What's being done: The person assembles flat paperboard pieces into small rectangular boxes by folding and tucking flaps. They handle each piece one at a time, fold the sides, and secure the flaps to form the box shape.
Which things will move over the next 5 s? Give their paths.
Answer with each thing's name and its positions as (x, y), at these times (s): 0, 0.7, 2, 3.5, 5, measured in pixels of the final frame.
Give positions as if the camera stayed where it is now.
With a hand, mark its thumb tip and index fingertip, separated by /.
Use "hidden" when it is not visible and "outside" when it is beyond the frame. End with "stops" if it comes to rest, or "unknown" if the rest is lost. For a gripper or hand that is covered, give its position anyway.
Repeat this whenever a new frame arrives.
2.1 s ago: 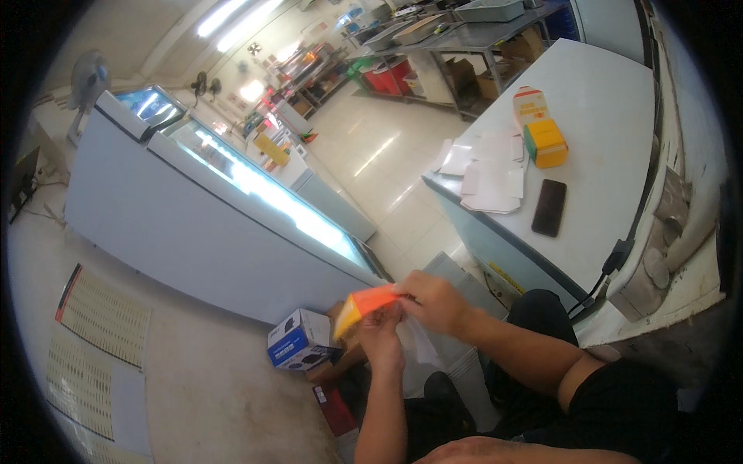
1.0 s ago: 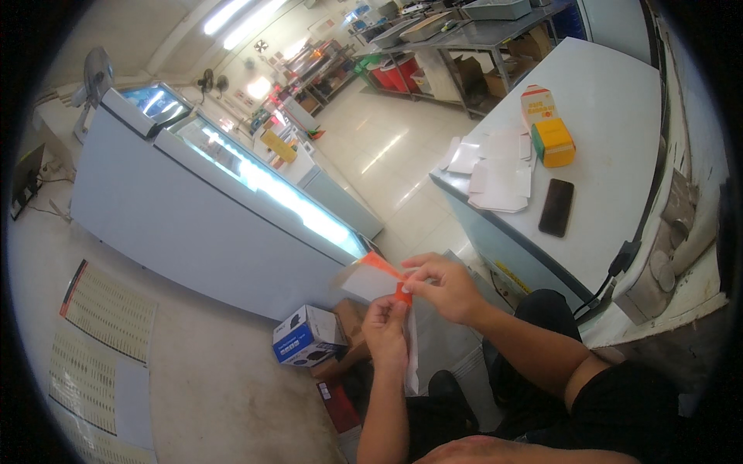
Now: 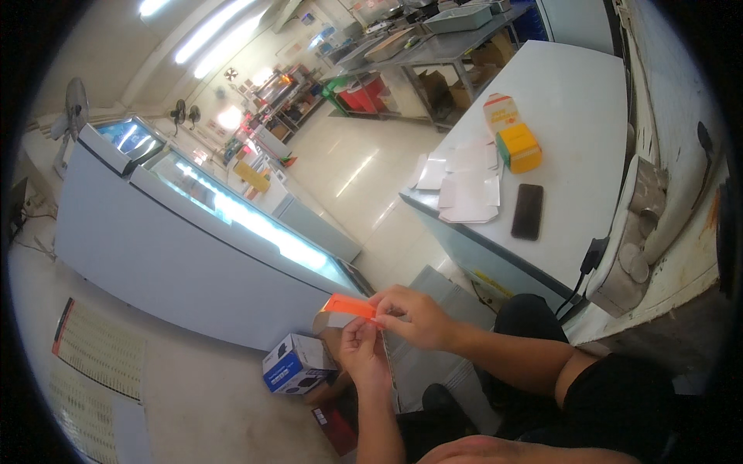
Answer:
orange, yellow and green paperboard box: (355, 313) (356, 325) (328, 317) (320, 317) (311, 302)
left hand: (370, 324)/(363, 317) (364, 322)/(359, 317) (377, 322)/(374, 324) (372, 326)/(366, 322) (363, 316)/(360, 301)

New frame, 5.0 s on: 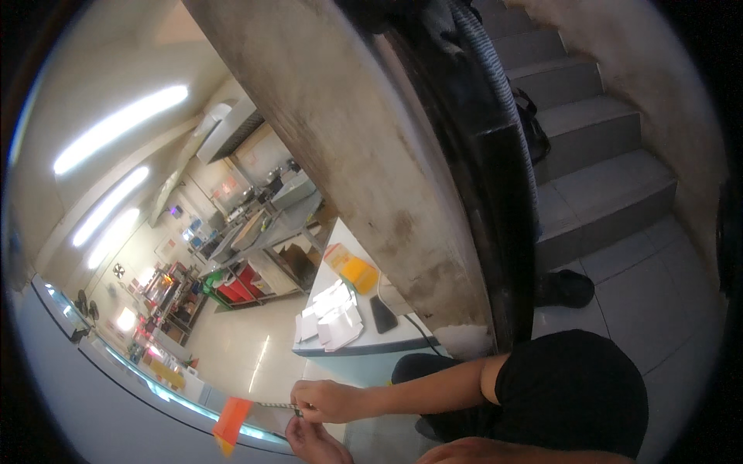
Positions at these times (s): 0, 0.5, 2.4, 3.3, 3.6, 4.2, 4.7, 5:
orange, yellow and green paperboard box: (255, 418) (256, 433) (312, 424) (307, 414) (321, 415) (321, 418) (323, 415) (318, 407)
left hand: (298, 419)/(292, 415) (298, 424)/(292, 419) (286, 425)/(293, 417) (308, 413)/(305, 412) (307, 413)/(304, 412) (304, 416)/(295, 414) (307, 415)/(297, 410) (310, 410)/(304, 404)

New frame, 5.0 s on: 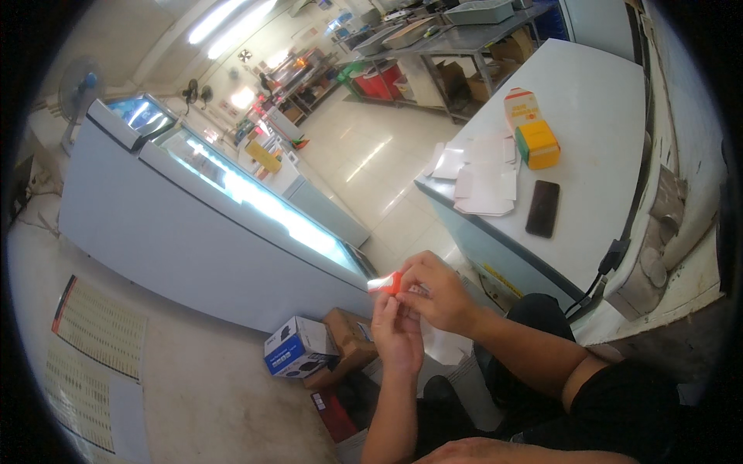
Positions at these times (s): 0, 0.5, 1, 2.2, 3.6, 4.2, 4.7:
orange, yellow and green paperboard box: (406, 302) (371, 293) (352, 306) (368, 314) (378, 296) (362, 330) (355, 315)
left hand: (396, 298)/(392, 285) (333, 311)/(336, 304) (366, 299)/(366, 293) (389, 299)/(380, 287) (417, 302)/(402, 292) (386, 296)/(384, 289) (390, 299)/(386, 296)
right hand: (404, 296)/(409, 286) (415, 293)/(415, 283) (400, 304)/(390, 290) (401, 287)/(397, 289) (413, 278)/(411, 276) (402, 297)/(397, 286) (403, 288)/(401, 286)

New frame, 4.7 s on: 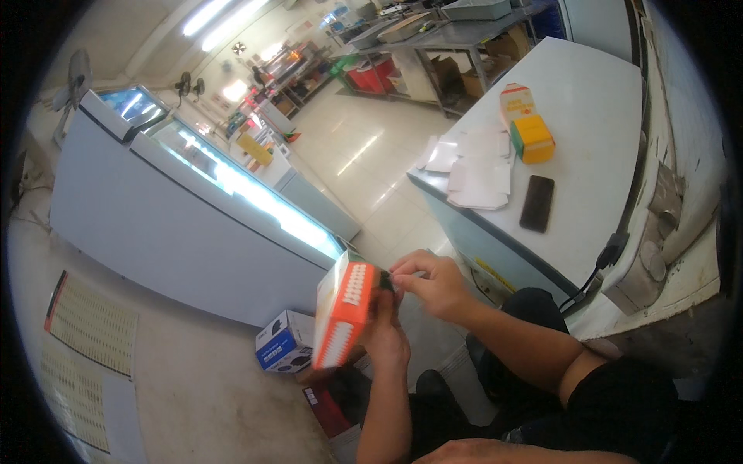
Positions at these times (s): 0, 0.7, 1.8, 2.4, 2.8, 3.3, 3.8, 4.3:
orange, yellow and green paperboard box: (348, 307) (340, 306) (343, 311) (336, 312) (345, 303) (412, 270) (405, 326) (417, 330)
left hand: (383, 292)/(379, 289) (384, 295)/(379, 291) (386, 298)/(377, 291) (372, 300)/(361, 286) (386, 296)/(377, 284) (419, 301)/(421, 290) (356, 290)/(372, 282) (373, 292)/(385, 284)
right hand: (397, 280)/(394, 279) (398, 288)/(398, 284) (398, 294)/(395, 289) (394, 296)/(393, 289) (395, 300)/(391, 277) (431, 247)/(428, 227) (402, 259)/(386, 273) (401, 269)/(407, 278)

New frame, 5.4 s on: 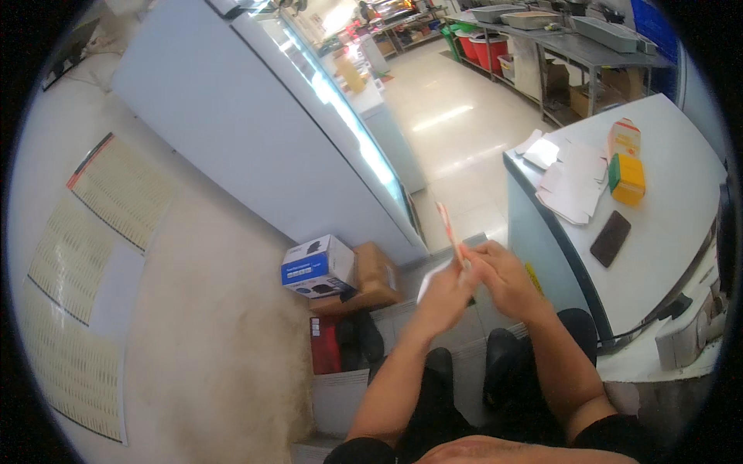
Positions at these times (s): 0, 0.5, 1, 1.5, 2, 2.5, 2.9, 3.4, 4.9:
orange, yellow and green paperboard box: (450, 253) (492, 230) (494, 195) (628, 159) (619, 166) (620, 171) (614, 168) (626, 165) (626, 165)
orange, yellow and green paperboard box: (574, 182) (574, 182) (574, 182) (574, 182) (574, 182) (574, 182) (574, 182) (570, 179) (446, 240)
left hand: (472, 268)/(468, 263) (467, 270)/(453, 239) (421, 247)/(398, 234) (432, 294)/(406, 254) (433, 287)/(411, 258) (441, 298)/(421, 256) (451, 301)/(427, 258) (471, 301)/(455, 254) (450, 248)/(441, 236)
right hand: (475, 267)/(465, 249) (502, 231)/(492, 216) (457, 184)/(463, 176) (639, 145)/(636, 152) (627, 153)/(635, 160) (613, 149)/(614, 154) (601, 150)/(605, 151) (553, 215)/(568, 195) (455, 283)/(450, 253)

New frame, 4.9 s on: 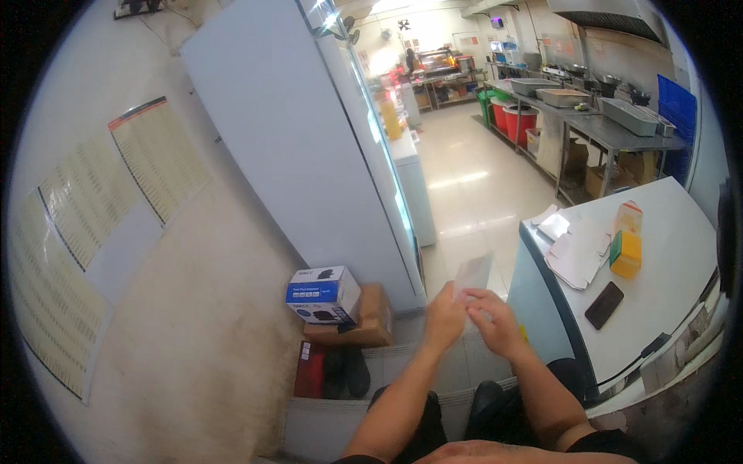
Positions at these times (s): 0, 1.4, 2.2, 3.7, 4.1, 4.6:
orange, yellow and green paperboard box: (471, 284) (459, 285) (474, 285) (448, 297) (441, 298) (460, 267)
left hand: (468, 294)/(459, 284) (478, 295)/(477, 292) (474, 296)/(475, 299) (461, 297)/(458, 293) (463, 297)/(453, 284) (467, 293)/(461, 283)
right hand: (468, 325)/(468, 298) (488, 294)/(484, 284) (496, 289)/(486, 289) (480, 308)/(475, 298) (484, 299)/(484, 293) (482, 303)/(486, 278)

